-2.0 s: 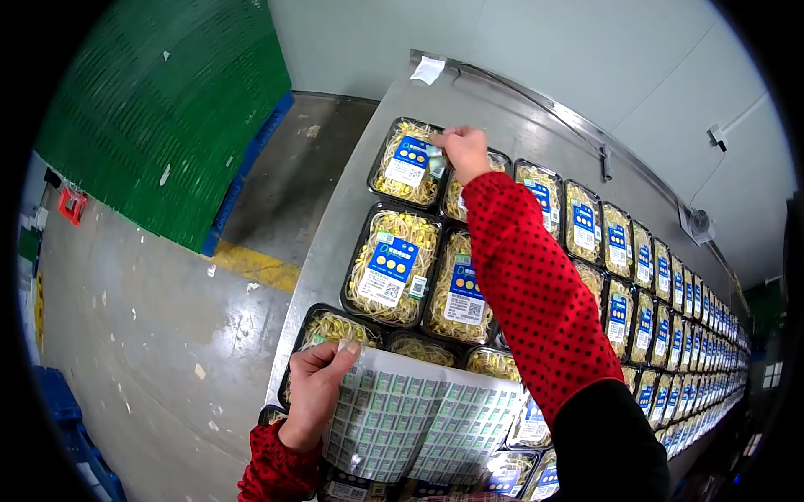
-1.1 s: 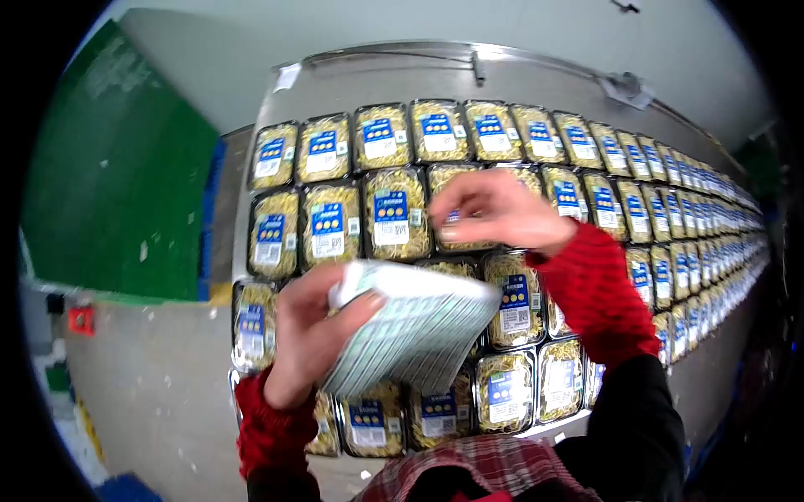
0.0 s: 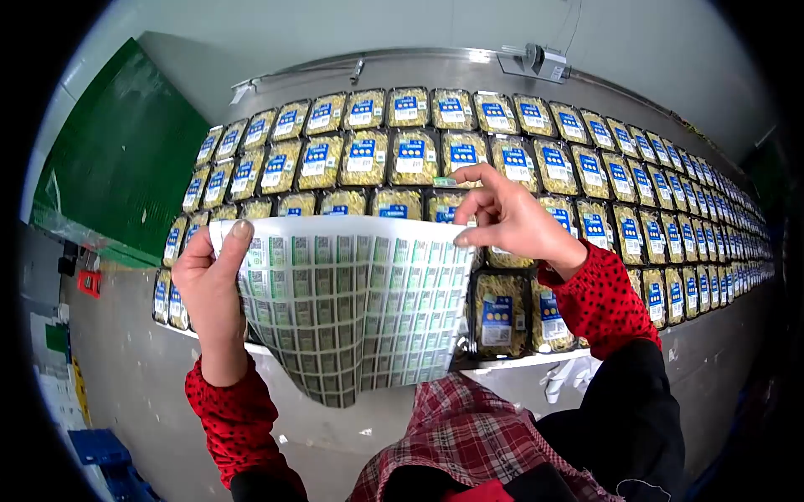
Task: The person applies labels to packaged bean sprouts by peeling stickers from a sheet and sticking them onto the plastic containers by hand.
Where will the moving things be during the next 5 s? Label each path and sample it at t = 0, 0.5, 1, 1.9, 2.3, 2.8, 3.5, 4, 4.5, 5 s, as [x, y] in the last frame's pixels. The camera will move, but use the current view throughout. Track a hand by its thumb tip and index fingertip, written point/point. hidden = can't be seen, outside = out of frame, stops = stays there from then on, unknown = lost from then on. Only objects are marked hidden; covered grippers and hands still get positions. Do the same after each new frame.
sheet of green stickers: [352, 301] [540, 263] [604, 212] [529, 225] [526, 221] [541, 215] [561, 204] [580, 194] [592, 183] [635, 197]
small green sticker: [443, 182] [564, 182] [596, 148] [515, 97] [493, 91] hidden hidden hidden hidden hidden
left hand: [243, 230]/[243, 227] [427, 251]/[420, 244] [535, 187]/[530, 184] [465, 200]/[464, 199] [470, 202]/[468, 202] [488, 194]/[485, 195] [512, 179]/[511, 178] [537, 169]/[535, 168] [560, 158]/[555, 154] [606, 167]/[603, 161]
right hand: [462, 242]/[455, 184] [584, 212]/[570, 184] [616, 173]/[601, 149] [512, 103]/[516, 98] [488, 97]/[500, 90] [532, 98]/[535, 104] [535, 102]/[540, 102] [562, 109]/[562, 102] [610, 172]/[603, 160] [640, 176]/[637, 170]

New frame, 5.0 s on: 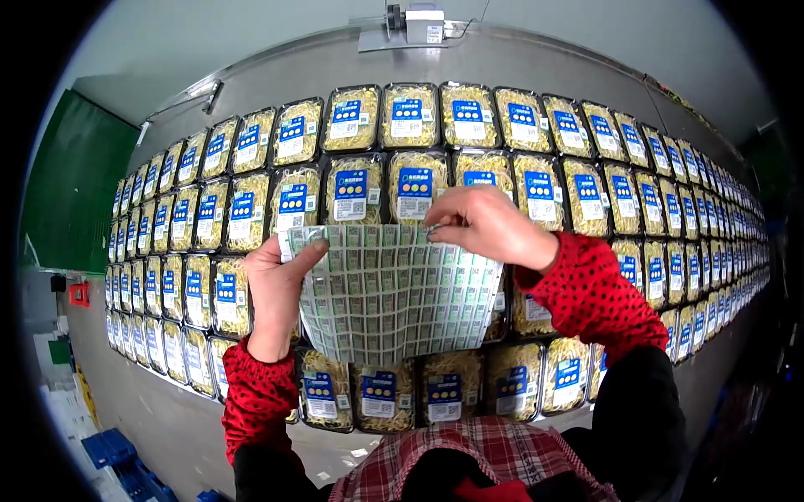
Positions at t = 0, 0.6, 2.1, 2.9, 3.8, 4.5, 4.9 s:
sheet of green stickers: [396, 289] [401, 267] [467, 257] [553, 233] [585, 243] [595, 256] [573, 299]
left hand: [321, 246]/[319, 234] [322, 228]/[321, 221] [399, 213]/[394, 207] [502, 185]/[496, 176] [545, 196]/[538, 185] [561, 227]/[561, 215] [549, 273]/[547, 263]
right hand: [438, 234]/[436, 221] [468, 122]/[468, 127] [567, 112]/[578, 104] [592, 113]/[594, 109] [625, 121]/[628, 125] [619, 242]/[615, 218] [581, 269]/[581, 249]

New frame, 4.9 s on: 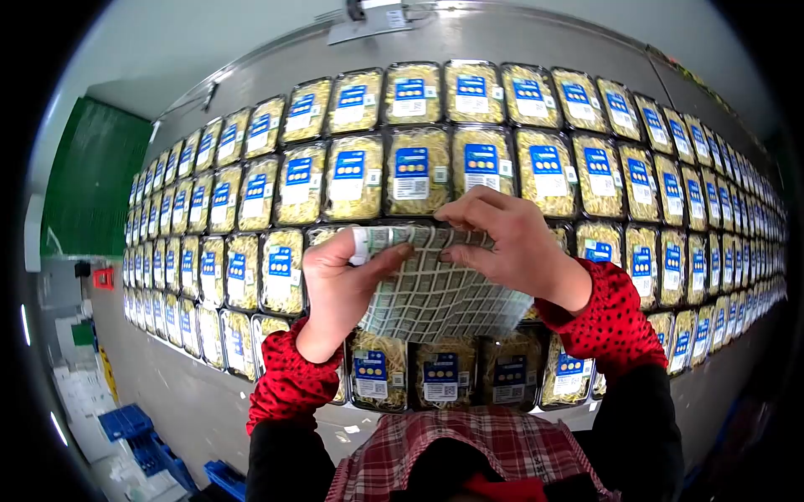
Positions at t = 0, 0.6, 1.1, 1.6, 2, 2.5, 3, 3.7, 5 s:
sheet of green stickers: [437, 282] [308, 339] [268, 328] [259, 326] [259, 327] [270, 325] [288, 327] [364, 322] [486, 322]
left hand: [403, 250]/[398, 240] [274, 284]/[274, 276] [221, 311]/[219, 306] [216, 310]/[215, 307] [211, 314]/[211, 310] [218, 309]/[215, 304] [229, 301]/[227, 295] [309, 283]/[308, 271] [448, 269]/[444, 258]
right hand: [456, 248]/[449, 224] [308, 284]/[296, 280] [304, 154]/[310, 158] [294, 157]/[299, 161] [309, 149]/[326, 144] [346, 152]/[360, 142] [401, 149]/[415, 129] [466, 146]/[473, 130] [544, 147]/[546, 153]

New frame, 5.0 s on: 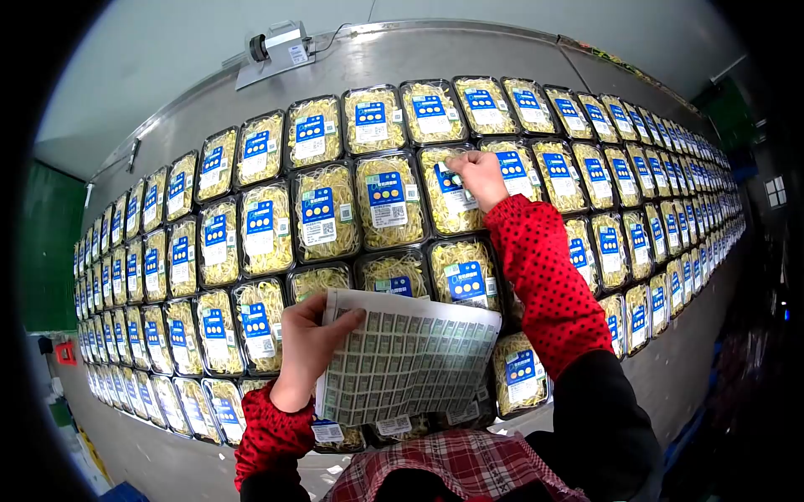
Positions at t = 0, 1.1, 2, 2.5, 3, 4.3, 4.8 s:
sheet of green stickers: [408, 358] [479, 347] [524, 404] [573, 447] [664, 381] [698, 273] [673, 282]
left hand: [357, 313]/[353, 302] [401, 308]/[395, 291] [461, 405]/[453, 395] [536, 486]/[530, 469] [634, 417]/[629, 406] [687, 277]/[687, 275] [659, 278]/[654, 273]
right hand: [448, 163]/[451, 169] [550, 151]/[552, 137] [574, 348]/[567, 314] [589, 392]/[599, 354] [684, 346]/[679, 328] [705, 249]/[699, 241] [676, 247]/[676, 245]

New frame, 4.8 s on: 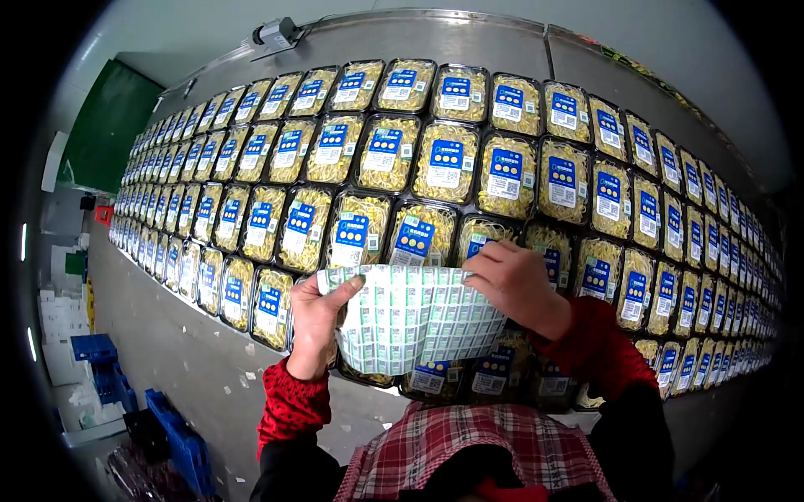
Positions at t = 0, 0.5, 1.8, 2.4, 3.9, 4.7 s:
sheet of green stickers: [412, 316] [381, 289] hidden [423, 295] [544, 288] [522, 276]
left hand: [359, 282]/[358, 273] [315, 262]/[314, 258] unknown
right hand: [476, 278]/[475, 273] [440, 218]/[443, 218] [502, 149]/[505, 152] [557, 153]/[564, 148] [656, 199]/[652, 200] [555, 257]/[547, 231]

